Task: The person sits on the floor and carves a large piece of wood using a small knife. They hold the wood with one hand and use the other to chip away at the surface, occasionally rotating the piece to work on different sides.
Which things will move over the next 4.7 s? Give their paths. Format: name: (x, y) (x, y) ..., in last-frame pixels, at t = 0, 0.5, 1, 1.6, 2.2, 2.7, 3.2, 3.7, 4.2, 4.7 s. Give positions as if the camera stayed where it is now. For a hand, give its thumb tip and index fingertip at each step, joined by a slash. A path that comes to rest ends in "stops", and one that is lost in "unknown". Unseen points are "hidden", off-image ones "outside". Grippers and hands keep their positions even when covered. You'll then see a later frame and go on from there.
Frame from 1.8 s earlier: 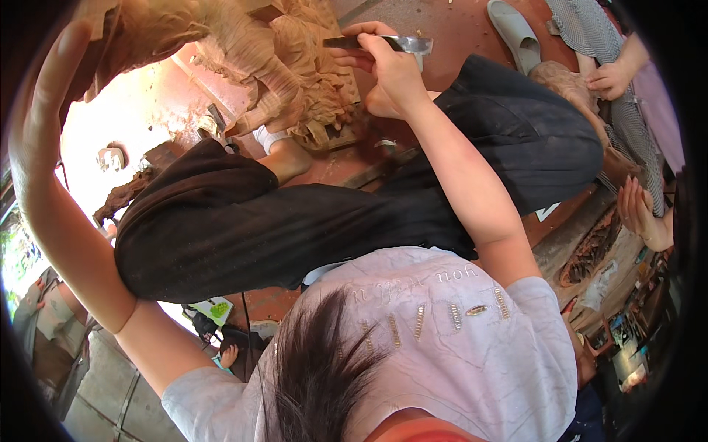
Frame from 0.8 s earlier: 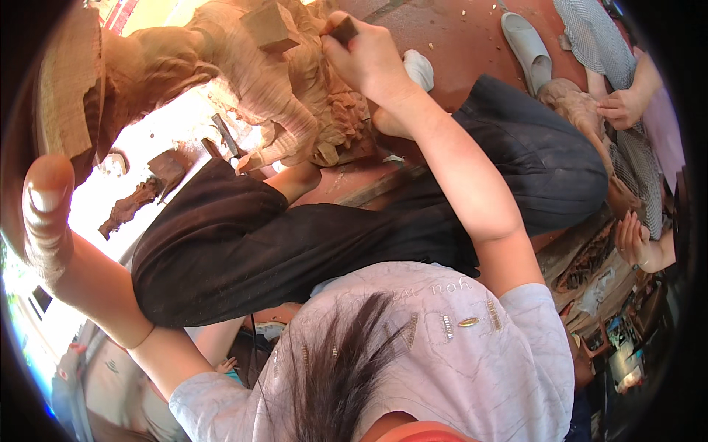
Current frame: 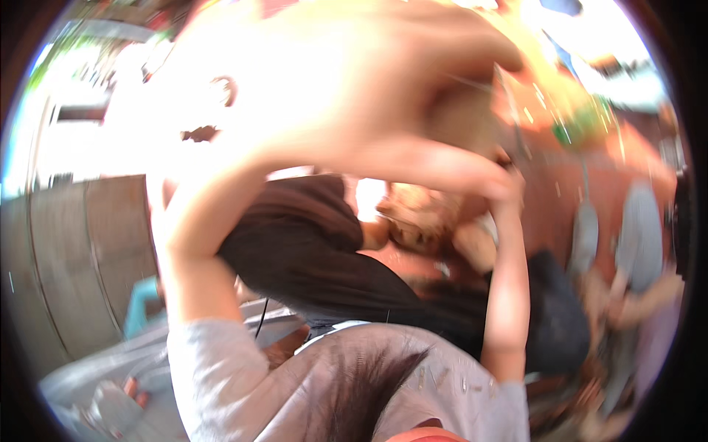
large carved wooden statue: (423, 204) (398, 196) (504, 184) (531, 166) (504, 203) (450, 227) (484, 230) (465, 283) (442, 247) (391, 218)
small flat metal carving knife: (503, 158) (502, 158) (500, 159) (517, 143) (495, 185) (489, 191) (488, 193) (490, 252) (477, 269) (469, 270)
left hand: (496, 170)/(512, 54) (490, 183)/(505, 63) (468, 180)/(475, 12) (489, 187)/(465, 4) (463, 208)/(492, 82) (461, 206)/(500, 92) (498, 196)/(539, 98) (484, 162)/(481, 117) (511, 150)/(490, 102) (520, 165)/(493, 103)
right hand: (495, 153)/(494, 155) (496, 163)/(495, 162) (492, 153)/(488, 156) (492, 145)/(492, 148) (481, 175)/(483, 174) (483, 182)/(481, 182) (488, 191)/(491, 188) (484, 244)/(481, 238) (470, 259)/(470, 251) (465, 261)/(466, 252)

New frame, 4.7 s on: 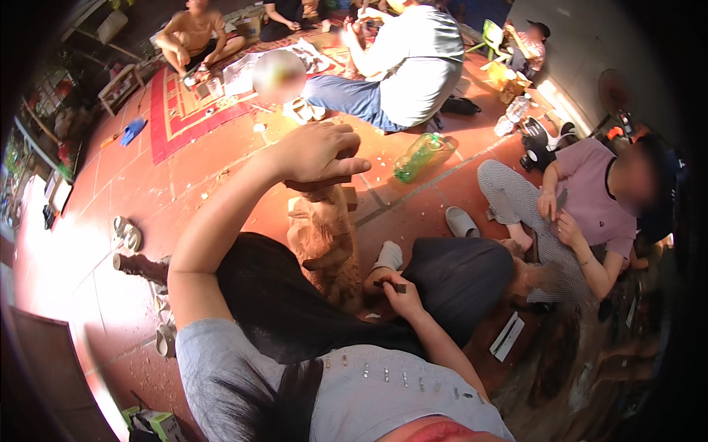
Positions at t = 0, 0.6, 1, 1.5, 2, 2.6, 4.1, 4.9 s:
large carved wooden statue: (323, 238) (326, 235) (335, 261) (319, 237) (333, 266) (326, 217) (329, 259) (315, 240)
small flat metal carving knife: (394, 287) (404, 266) (386, 197) hidden hidden (385, 206) (385, 233) (380, 226)
left hand: (369, 165)/(347, 154) (368, 165)/(347, 154) (357, 193)/(360, 156) (355, 193)/(365, 169) (366, 182)/(356, 147) (371, 157)/(356, 137) (360, 170)/(345, 161) (98, 136)/(91, 131)
right hand: (386, 283)/(384, 277) (395, 258)/(388, 254) (379, 196)/(374, 188) (351, 219)/(348, 213) (360, 213)/(353, 206) (403, 190)/(385, 187) (368, 233)/(371, 231) (381, 217)/(375, 217)

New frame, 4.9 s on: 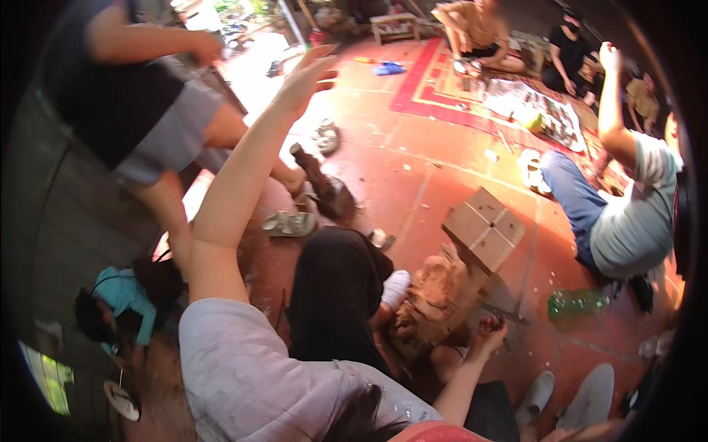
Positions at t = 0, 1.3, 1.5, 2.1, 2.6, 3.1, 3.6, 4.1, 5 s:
large carved wooden statue: (448, 282) (448, 286) (444, 295) (436, 305) (443, 303) (443, 281) (430, 297) (460, 281) (447, 267)
small flat metal carving knife: (497, 326) (503, 342) (501, 350) (491, 350) (492, 354) (535, 285) (517, 259) (532, 259) (524, 245)
left hand: (333, 59)/(331, 50) (518, 253)/(542, 238) (522, 273)/(536, 257) (515, 283)/(538, 263) (520, 282)/(546, 264) (477, 293)/(519, 248) (480, 303)/(518, 260) (453, 224)/(487, 149) (98, 186)/(103, 179)
right hand: (506, 321)/(502, 315) (510, 333)/(505, 325) (507, 342)/(503, 335) (500, 345)/(489, 334) (501, 350)/(491, 338) (545, 285)/(540, 269) (511, 243)/(500, 232) (514, 232)/(505, 224) (503, 224)/(495, 215)

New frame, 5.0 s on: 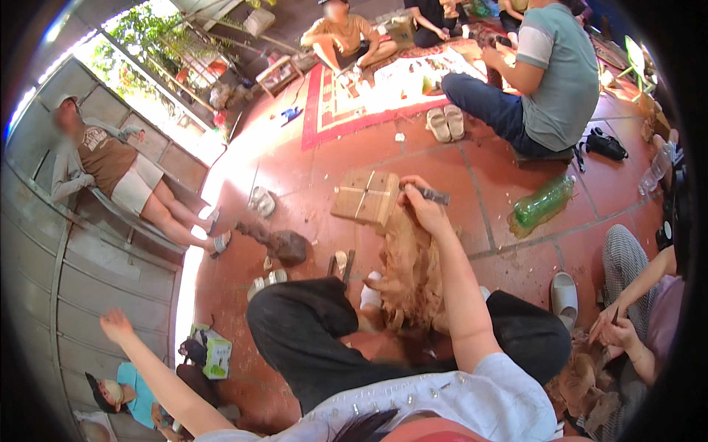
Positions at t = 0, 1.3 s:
large carved wooden statue: (404, 254) (384, 272)
small flat metal carving knife: (426, 193) (550, 331)
left hand: (91, 326)/(93, 320) (399, 200)/(407, 187)
right hand: (396, 190)/(387, 188) (557, 317)/(546, 303)

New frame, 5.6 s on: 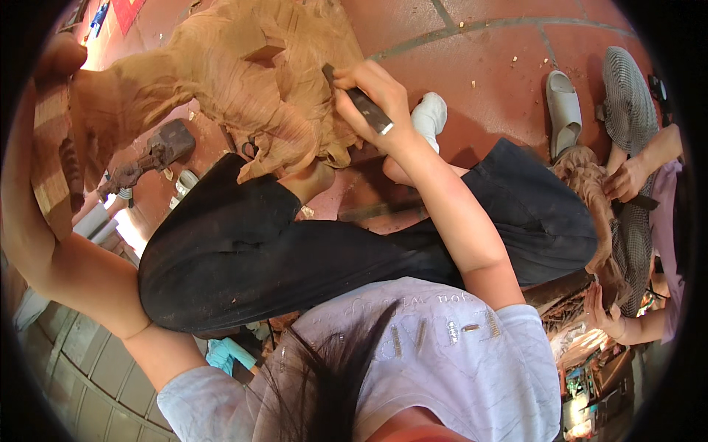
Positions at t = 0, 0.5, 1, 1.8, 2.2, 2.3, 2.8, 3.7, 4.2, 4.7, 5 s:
large carved wooden statue: (246, 88) (241, 88) (237, 87) (292, 85) (283, 88) (288, 85) (285, 79) (273, 67) (273, 67) (283, 62) (276, 71)
small flat metal carving knife: (360, 101) (358, 99) (362, 95) (370, 64) (362, 71) (377, 85) (435, 109) (438, 105) (423, 103) stops
right hand: (341, 92)/(346, 83) (341, 89)/(345, 83) (342, 89)/(347, 83) (349, 64)/(353, 66) (351, 69)/(355, 71) (362, 76)/(367, 80) (411, 98)/(415, 105) (445, 89)/(424, 95) (431, 87)/(407, 97) (439, 90)/(414, 97) (433, 88)/(409, 95)

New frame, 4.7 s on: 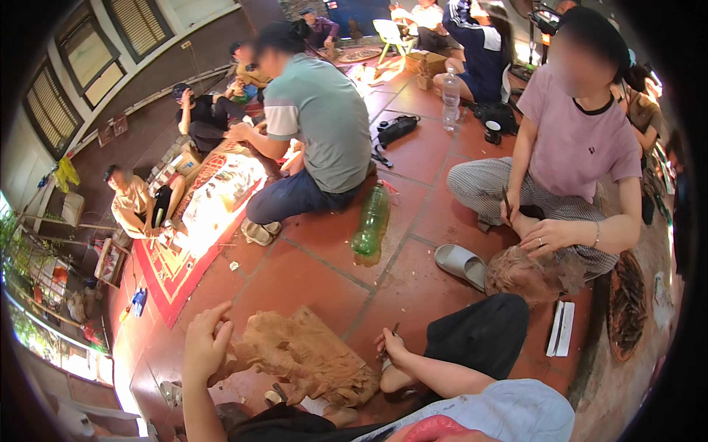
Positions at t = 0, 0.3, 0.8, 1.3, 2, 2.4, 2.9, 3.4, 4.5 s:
small flat metal carving knife: (388, 340) (385, 341) (382, 343) (391, 334) (361, 334) (347, 346) (357, 336) (356, 330) (365, 331)
left hand: (219, 321)/(215, 303) (221, 329)/(220, 315) (221, 333)/(209, 324) (229, 335)/(219, 315) (233, 329)/(222, 311) (234, 327)/(225, 310) (241, 327)/(231, 312) (217, 322)/(212, 307) (244, 338)/(230, 319)
right hand: (386, 328)/(377, 342) (382, 330)/(372, 343) (377, 329)/(370, 342) (385, 325)/(378, 335) (349, 332)/(349, 333) (340, 344)/(342, 341) (346, 339)/(348, 339) (344, 333)/(347, 335) (354, 334)/(356, 337)

